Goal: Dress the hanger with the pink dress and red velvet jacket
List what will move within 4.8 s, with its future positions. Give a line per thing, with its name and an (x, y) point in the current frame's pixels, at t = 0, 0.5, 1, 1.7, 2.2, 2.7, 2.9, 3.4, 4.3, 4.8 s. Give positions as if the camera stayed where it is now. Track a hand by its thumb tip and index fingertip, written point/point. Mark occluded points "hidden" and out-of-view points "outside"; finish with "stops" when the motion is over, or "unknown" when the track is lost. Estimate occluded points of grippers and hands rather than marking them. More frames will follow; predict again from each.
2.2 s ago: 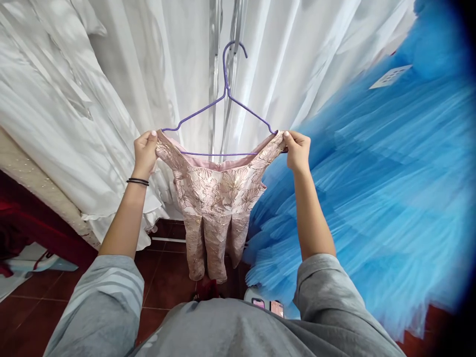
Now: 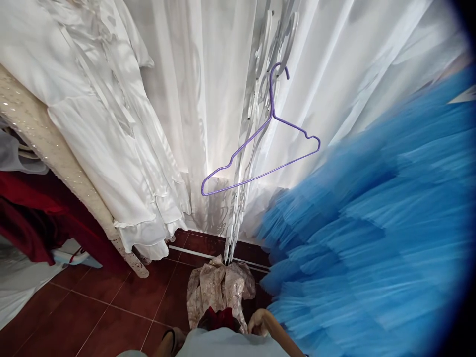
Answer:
pink brocade dress: (219, 288) (221, 269) (240, 250) (248, 239) (253, 233) (261, 221) (258, 222) (252, 220) (250, 212) (250, 212)
red velvet jacket: (219, 319) (219, 319) (219, 319) (219, 319) (219, 319) (219, 319) (219, 319) (219, 319) (226, 318) (229, 318)
purple hanger: (269, 134) (269, 134) (269, 134) (269, 134) (270, 132) (260, 130) (260, 130) (258, 128) (253, 137) (253, 137)
right hand: (233, 296)/(237, 303) (260, 233)/(257, 235) (314, 216)/(315, 194) (310, 239)/(300, 221) (334, 188)/(321, 181) unknown

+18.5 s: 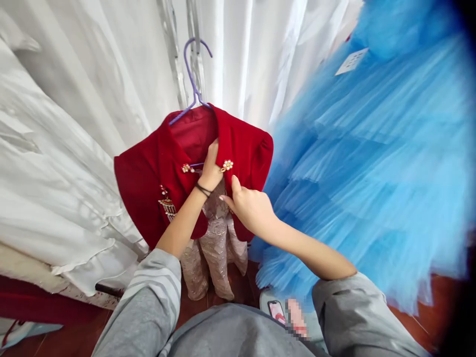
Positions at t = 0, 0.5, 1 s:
red velvet jacket: (195, 174) (208, 170) (212, 171)
right hand: (225, 194)/(230, 183) (188, 175)/(191, 163) (201, 170)/(195, 164)

